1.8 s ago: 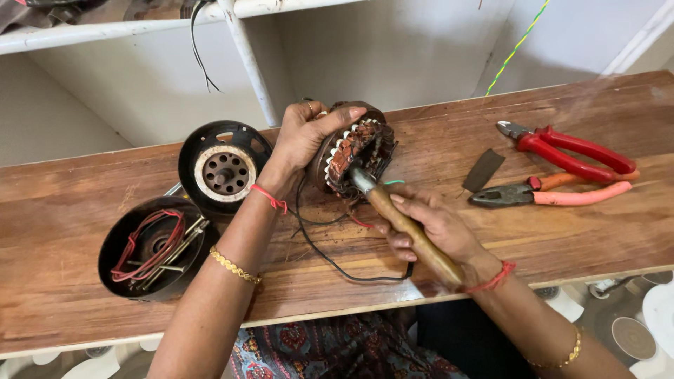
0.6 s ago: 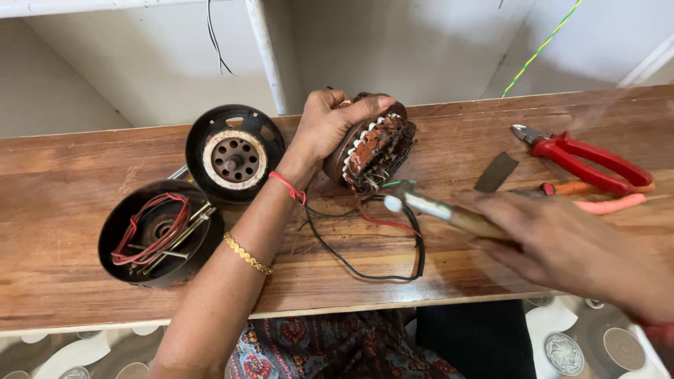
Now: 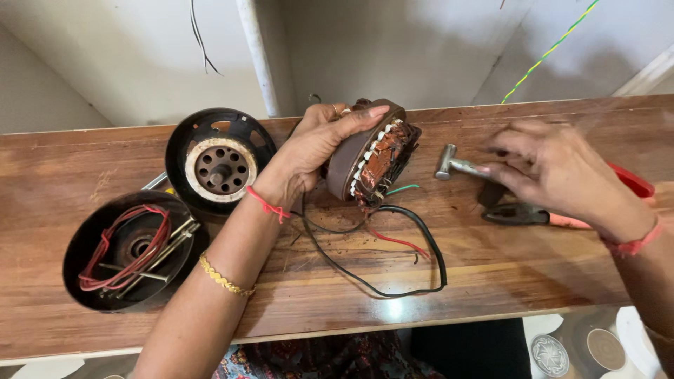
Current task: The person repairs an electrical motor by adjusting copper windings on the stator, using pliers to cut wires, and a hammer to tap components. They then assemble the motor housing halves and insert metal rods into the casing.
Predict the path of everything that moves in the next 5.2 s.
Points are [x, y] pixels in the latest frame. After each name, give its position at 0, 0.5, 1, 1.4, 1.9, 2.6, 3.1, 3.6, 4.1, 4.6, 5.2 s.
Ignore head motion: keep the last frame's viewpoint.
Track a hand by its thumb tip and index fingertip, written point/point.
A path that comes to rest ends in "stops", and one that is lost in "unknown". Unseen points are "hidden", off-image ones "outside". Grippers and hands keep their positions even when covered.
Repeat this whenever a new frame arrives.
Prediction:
wooden-handled hammer: [508, 177] [507, 174] [510, 177] [550, 180] [554, 174] stops
copper-wound stator with leads: [372, 151] [371, 145] [365, 141] [357, 139] [393, 155] [404, 150] [403, 154] [400, 151] stops
yellow-handled scissors: [170, 191] [170, 191] [170, 191] [170, 191] [170, 191] [170, 191] [170, 191] [170, 191] [170, 191] [159, 186] [57, 161]
silver ring spanner: [155, 182] [155, 182] [155, 182] [155, 182] [155, 182] [155, 182] [155, 182] [155, 182] [155, 182] [150, 183] [50, 147]
left hand: [379, 112]/[378, 122] [384, 138]/[362, 116] [364, 116]/[345, 98] [345, 107]/[333, 96] [372, 121]/[376, 122] [365, 119]/[345, 151] [195, 153]/[189, 142] [131, 198]/[126, 192] [131, 196]/[146, 185] [138, 200]/[146, 183] [37, 174]/[51, 155]
right hand: [487, 172]/[491, 147] [490, 116]/[489, 113] [466, 183]/[475, 164] [456, 153]/[471, 133] [412, 147]/[409, 119] [428, 136]/[419, 125] [425, 130]/[429, 138] [429, 126]/[432, 135] [426, 124]/[431, 138] [426, 126]/[430, 136] [426, 124]/[426, 130]

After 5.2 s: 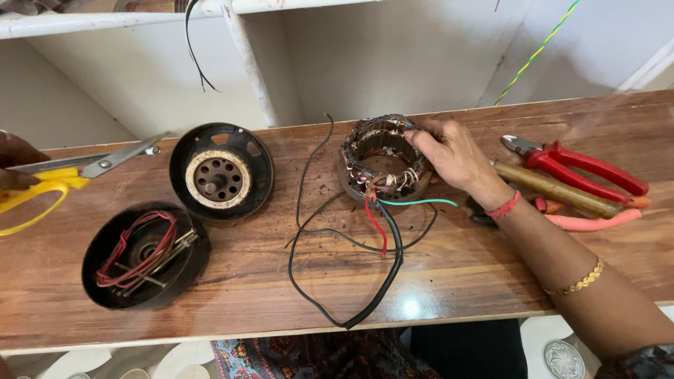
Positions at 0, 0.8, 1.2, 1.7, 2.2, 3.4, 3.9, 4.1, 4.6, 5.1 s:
wooden-handled hammer: [540, 184] [540, 184] [540, 184] [540, 184] [540, 184] [519, 176] [555, 184] [558, 184] [569, 183] [569, 183]
copper-wound stator with leads: [385, 158] [392, 152] [392, 152] [392, 152] [392, 152] [386, 159] [429, 157] [460, 159] stops
black bowl-shaped housing half: [145, 255] [145, 255] [145, 255] [145, 255] [145, 255] [145, 255] [145, 255] [145, 255] [145, 255] [161, 272]
yellow-handled scissors: [74, 177] [387, 161] [471, 132] [559, 151] [505, 149] [564, 174] [599, 182] [620, 186] [570, 166] [570, 166]
silver ring spanner: [68, 163] [376, 149] [419, 115] [404, 115] [380, 98] [487, 145] [538, 156] [520, 148] [542, 151] [542, 151]
coil of red wire: [137, 249] [137, 249] [137, 249] [137, 249] [137, 249] [137, 249] [137, 249] [137, 249] [137, 249] [158, 266]
bunch of long metal bolts: [162, 264] [162, 264] [162, 264] [162, 264] [162, 264] [162, 264] [162, 264] [162, 264] [162, 264] [185, 280]
red-handled cutting pliers: [572, 167] [572, 167] [572, 167] [572, 167] hidden [600, 175] [620, 174] [615, 173] [602, 169] [583, 163]
pink-handled pliers: [549, 215] [549, 215] [549, 215] [549, 215] [549, 215] [549, 215] [536, 214] [536, 218] [514, 212] [514, 212]
left hand: [60, 186]/[72, 169] [353, 192]/[357, 166] [374, 153]/[387, 142] [360, 147]/[374, 134] [343, 145]/[357, 121] [366, 205]/[355, 132] [430, 213]/[400, 140] [475, 214]/[438, 165] [179, 164]/[156, 141] [136, 234]/[147, 234]
right hand: [413, 134]/[416, 139] [389, 145]/[386, 134] [455, 92]/[447, 106] [518, 135]/[519, 126] [509, 158]/[510, 143] [471, 153]/[488, 140] [495, 169]/[515, 145] [519, 164]/[531, 142] [539, 132]/[547, 106] [441, 283]/[423, 264]

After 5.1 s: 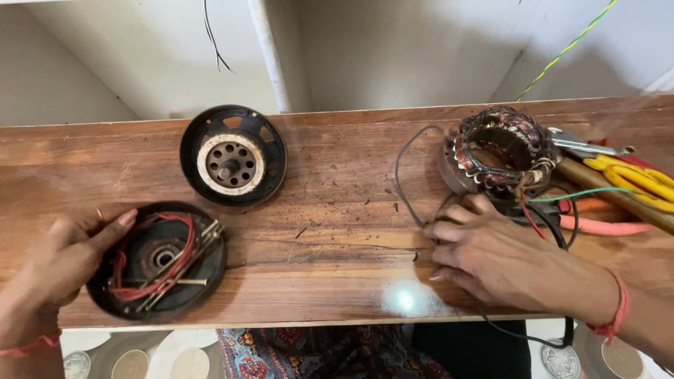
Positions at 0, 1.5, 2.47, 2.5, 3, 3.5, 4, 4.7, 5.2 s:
black bowl-shaped housing half: [157, 261] [382, 174] [380, 174] [381, 174] [376, 168] [378, 168] [388, 163] [405, 169] [381, 158]
coil of red wire: [154, 256] [510, 117] [513, 136] stops
bunch of long metal bolts: [181, 270] [404, 181] [388, 198] [390, 198] [407, 234] [414, 228] [402, 235] stops
left hand: [130, 221]/[142, 221] [340, 138]/[350, 150] [347, 141]/[354, 140] [348, 142]/[354, 139] [340, 137]/[346, 136] [336, 140]/[342, 136] [331, 135]/[351, 134] [369, 159]/[387, 159] [210, 62]/[185, 52]
right hand: [451, 283]/[432, 263] [562, 143]/[551, 119] [419, 208]/[403, 175] [425, 207]/[411, 181] [473, 258]/[447, 234] [458, 237]/[445, 221] [431, 248]/[446, 212] [377, 253]/[461, 90] [358, 226]/[417, 102]

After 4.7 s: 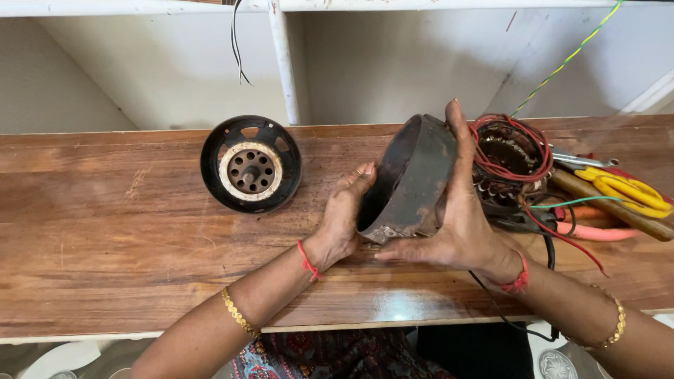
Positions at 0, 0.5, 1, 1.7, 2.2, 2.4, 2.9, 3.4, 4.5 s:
black bowl-shaped housing half: [409, 179] [389, 169] [378, 181] [377, 177] [366, 166] [370, 167] [396, 155] [402, 157] [375, 159]
vented housing half with rotor: [251, 164] [251, 164] [242, 167] [307, 158] [319, 159] [323, 160] [321, 159] [317, 157] [312, 154]
left hand: [371, 170]/[388, 170] [224, 80]/[198, 70] [231, 123]/[244, 132] [320, 140]/[296, 137] [290, 110]/[276, 112] [334, 180]/[299, 106] [314, 204]/[314, 103] [310, 196]/[311, 105] [306, 187]/[305, 106]
right hand: [385, 259]/[460, 107] [364, 235]/[422, 118] [359, 239]/[406, 137] [353, 243]/[406, 130] [351, 233]/[389, 113] [362, 232]/[386, 108] [389, 222]/[419, 90] [424, 199]/[412, 127] [367, 226]/[393, 110]

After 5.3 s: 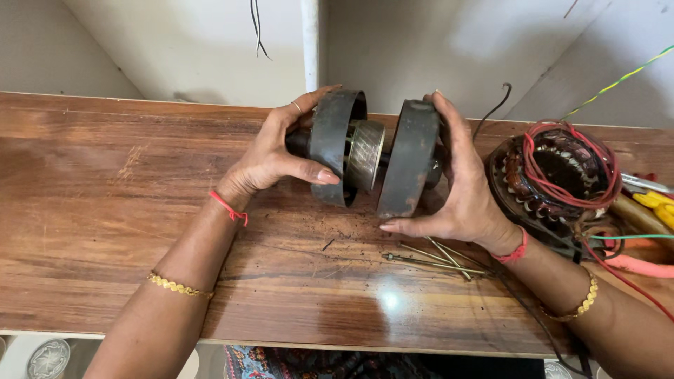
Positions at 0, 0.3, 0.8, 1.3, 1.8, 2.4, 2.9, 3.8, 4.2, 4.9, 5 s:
black bowl-shaped housing half: [410, 160] [418, 171] [421, 164] [430, 164] [425, 164] [422, 173] [423, 172] [420, 177] [421, 166] stops
vented housing half with rotor: [339, 147] [346, 160] [345, 157] [353, 159] [348, 159] [350, 162] [349, 162] [354, 164] [355, 152] [356, 157] [356, 160]
left hand: [328, 186]/[338, 90] [339, 204]/[340, 100] [334, 222]/[343, 84] [330, 121]/[321, 137] [324, 111]/[302, 158] [328, 115]/[301, 153] [329, 113]/[310, 147] [334, 114]/[312, 156] [328, 108]/[316, 146] [330, 112]/[313, 152] [330, 114]/[313, 154]
right hand: [393, 233]/[440, 100] [400, 244]/[442, 118] [403, 233]/[445, 94] [428, 221]/[449, 94] [415, 230]/[447, 98] [414, 245]/[441, 112] [405, 240]/[444, 108] [441, 180]/[433, 117] [413, 257]/[441, 111] [413, 221]/[440, 95] [405, 217]/[438, 92]

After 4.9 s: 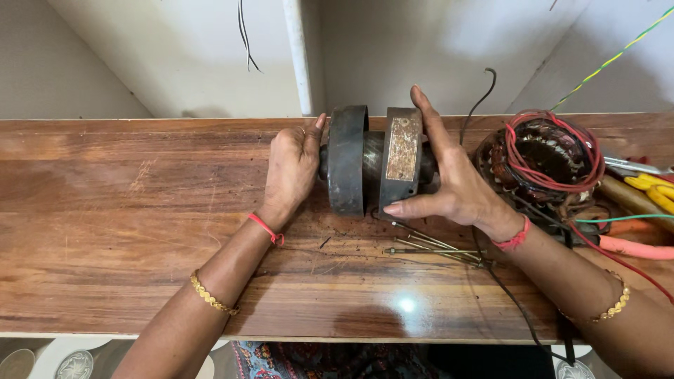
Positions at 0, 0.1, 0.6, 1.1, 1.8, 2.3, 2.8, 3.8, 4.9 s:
black bowl-shaped housing half: [402, 161] [402, 165] [390, 165] [402, 136] [404, 108] [410, 104] [373, 117] stops
vented housing half with rotor: [348, 160] [347, 163] [343, 161] [354, 149] [371, 146] [379, 145] [366, 163] stops
left hand: [320, 119]/[307, 157] [321, 121]/[308, 159] [319, 122]/[307, 155] [317, 128]/[303, 166] [336, 144]/[327, 179] [347, 169]/[338, 88] [357, 202]/[342, 83] [369, 196]/[341, 84] [358, 211]/[337, 92]
right hand: [399, 215]/[420, 98] [393, 212]/[418, 95] [384, 233]/[407, 97] [413, 152]/[408, 108] [443, 113]/[423, 97] [392, 197]/[451, 83] [385, 215]/[419, 97] [379, 218]/[428, 101] [383, 223]/[418, 102]

